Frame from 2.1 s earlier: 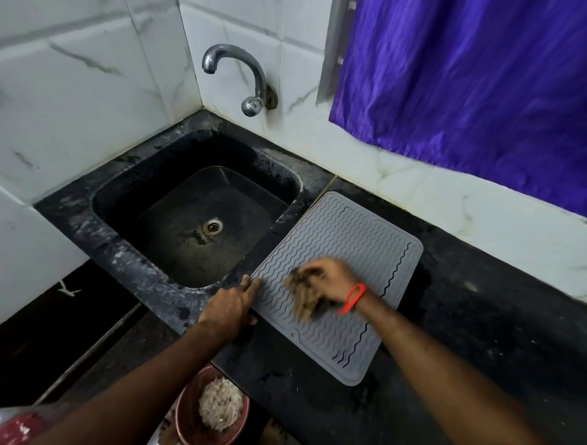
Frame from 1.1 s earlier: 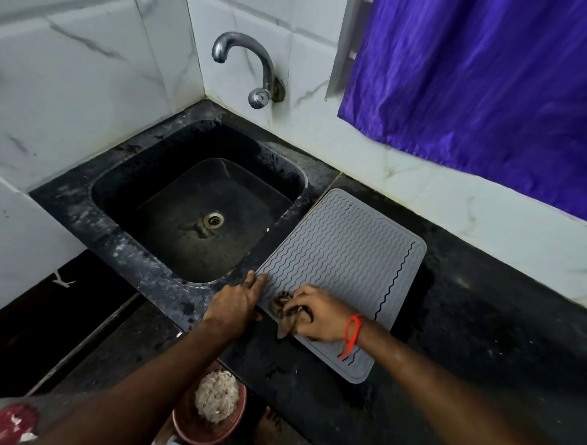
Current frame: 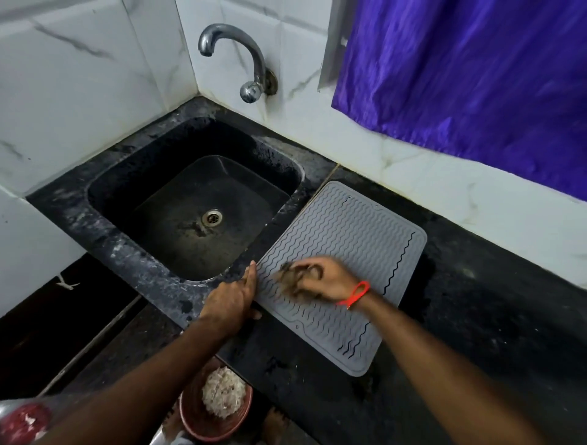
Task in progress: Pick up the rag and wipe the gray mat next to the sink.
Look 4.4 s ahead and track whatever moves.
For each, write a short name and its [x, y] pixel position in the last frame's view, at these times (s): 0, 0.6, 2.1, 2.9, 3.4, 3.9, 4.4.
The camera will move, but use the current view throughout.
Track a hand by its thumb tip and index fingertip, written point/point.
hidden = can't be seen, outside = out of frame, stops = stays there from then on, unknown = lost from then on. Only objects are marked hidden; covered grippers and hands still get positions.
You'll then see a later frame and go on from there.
brown patterned rag: [293, 281] [342, 242] [334, 275] [312, 342] [393, 227] [349, 301] [412, 241]
left hand: [255, 309]/[253, 257] [257, 309]/[255, 256] [259, 306]/[267, 258] [260, 306]/[271, 261] stops
right hand: [298, 284]/[291, 271] [339, 255]/[341, 242] [346, 270]/[337, 259] [315, 360]/[307, 341] [402, 232]/[401, 223] [351, 318]/[348, 302] [423, 238]/[423, 230]

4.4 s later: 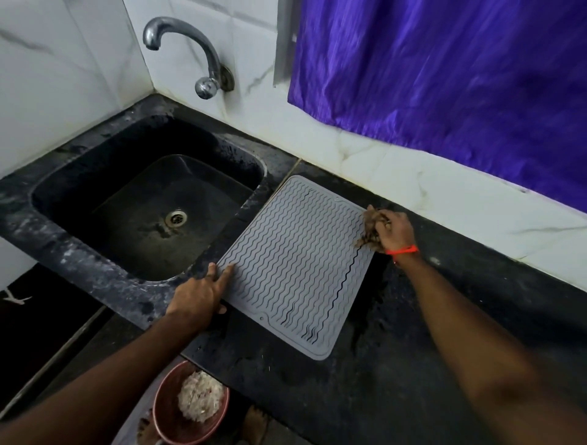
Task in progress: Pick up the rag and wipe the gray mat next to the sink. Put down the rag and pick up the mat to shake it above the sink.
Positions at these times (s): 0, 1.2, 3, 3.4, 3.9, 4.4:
brown patterned rag: [371, 228] [372, 381] [268, 146] [268, 153] stops
left hand: [224, 301]/[234, 255] [222, 305]/[232, 258] [227, 289]/[224, 294] [215, 291]/[223, 284] [200, 282]/[207, 277] [218, 273]/[214, 271]
right hand: [378, 224]/[379, 217] [383, 363]/[363, 354] [280, 163]/[275, 154] [280, 259]/[279, 260] [314, 338]/[314, 321] [315, 361]/[335, 349]

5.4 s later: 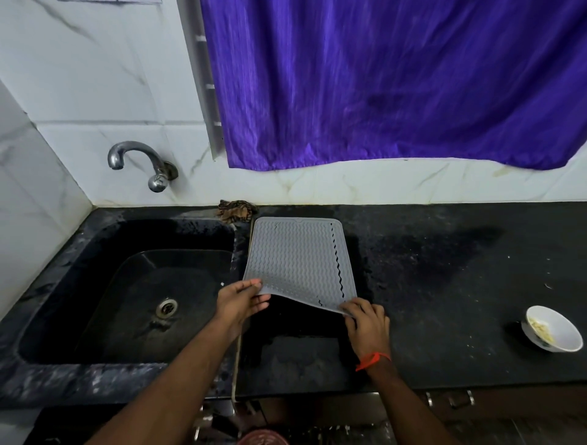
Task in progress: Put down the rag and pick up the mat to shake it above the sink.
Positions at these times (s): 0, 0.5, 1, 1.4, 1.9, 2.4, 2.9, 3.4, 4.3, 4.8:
gray ribbed drying mat: [299, 271] [300, 258] [304, 230] [305, 199] [312, 204] [302, 169] [306, 180] [304, 211] [305, 165] [298, 262]
left hand: [260, 286]/[262, 284] [260, 263]/[261, 258] [261, 215]/[255, 215] [256, 153]/[250, 154] [255, 131]/[251, 130] [244, 99]/[239, 95] [242, 97]/[238, 91] [255, 141]/[250, 141] [250, 110]/[247, 105] [242, 270]/[246, 266]
right hand: [348, 317]/[341, 307] [352, 273]/[347, 266] [348, 223]/[344, 217] [361, 153]/[360, 146] [364, 127]/[364, 121] [355, 96]/[354, 92] [356, 93]/[353, 89] [354, 140]/[351, 141] [363, 105]/[361, 103] [355, 268]/[351, 266]

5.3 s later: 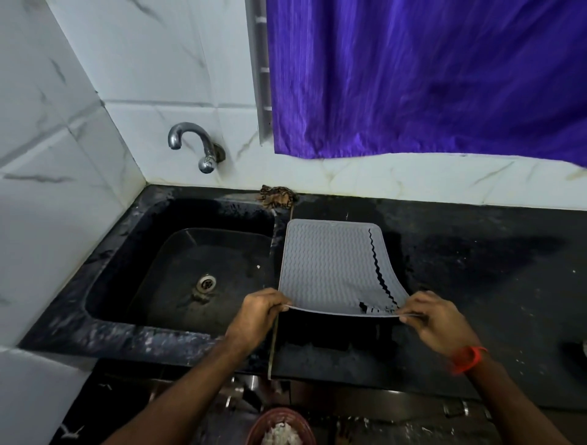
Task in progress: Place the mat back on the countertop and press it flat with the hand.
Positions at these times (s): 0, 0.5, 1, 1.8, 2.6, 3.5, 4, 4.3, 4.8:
gray ribbed drying mat: [336, 273] [339, 286] stops
left hand: [284, 306]/[290, 307] [275, 338]/[285, 334] [272, 353]/[284, 344] [272, 315]/[282, 301] [289, 265]/[288, 262] [291, 231]/[291, 233] [294, 233]/[292, 228] [300, 248]/[298, 238] [283, 270]/[283, 263]
right hand: [404, 322]/[398, 317] [401, 360]/[391, 354] [398, 376]/[391, 370] [392, 327]/[383, 318] [396, 271]/[388, 267] [386, 243]/[380, 245] [389, 245]/[384, 240] [395, 259]/[386, 249] [399, 283]/[395, 276]

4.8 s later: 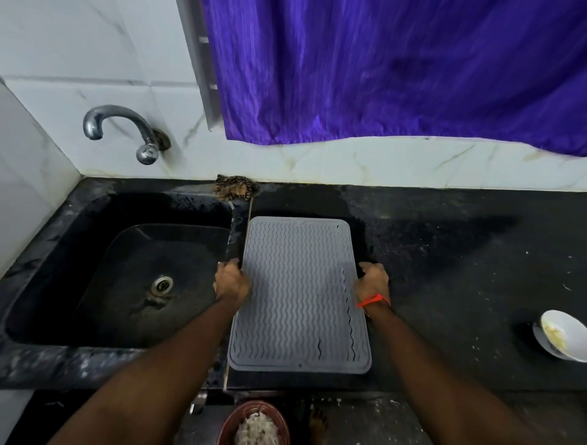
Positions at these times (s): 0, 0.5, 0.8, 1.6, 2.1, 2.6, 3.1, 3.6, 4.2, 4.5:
left hand: [239, 271]/[239, 262] [245, 294]/[245, 289] [297, 325]/[307, 309] [334, 361]/[345, 337] [328, 368]/[350, 346] [337, 367]/[349, 349] [331, 372]/[330, 331] [330, 372]/[324, 329] [293, 324]/[271, 293] [290, 308]/[267, 276]
right hand: [362, 279]/[358, 270] [356, 311]/[350, 303] [372, 343]/[375, 332] [371, 359]/[371, 353] [371, 360]/[368, 346] [368, 359]/[364, 343] [341, 357]/[361, 329] [335, 354]/[358, 323] [317, 336]/[340, 304] [312, 313]/[334, 283]

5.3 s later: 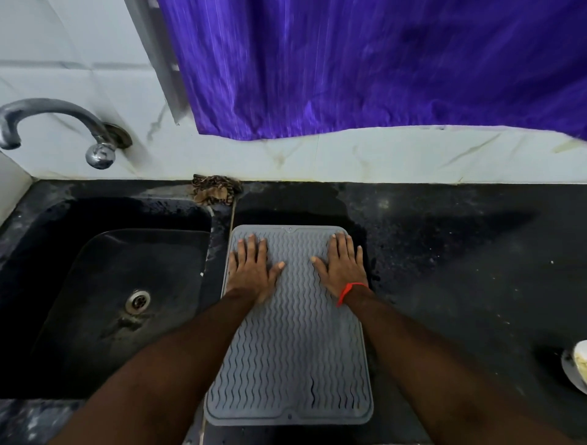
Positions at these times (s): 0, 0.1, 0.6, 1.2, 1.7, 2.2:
left hand: [281, 262]/[260, 237] [283, 258]/[262, 234] [291, 249]/[268, 228] [289, 262]/[264, 234] [282, 320]/[259, 288] [263, 392]/[262, 381]
right hand: [315, 258]/[335, 235] [316, 256]/[333, 234] [317, 249]/[332, 230] [306, 256]/[329, 228] [304, 315]/[315, 284] [295, 384]/[291, 386]

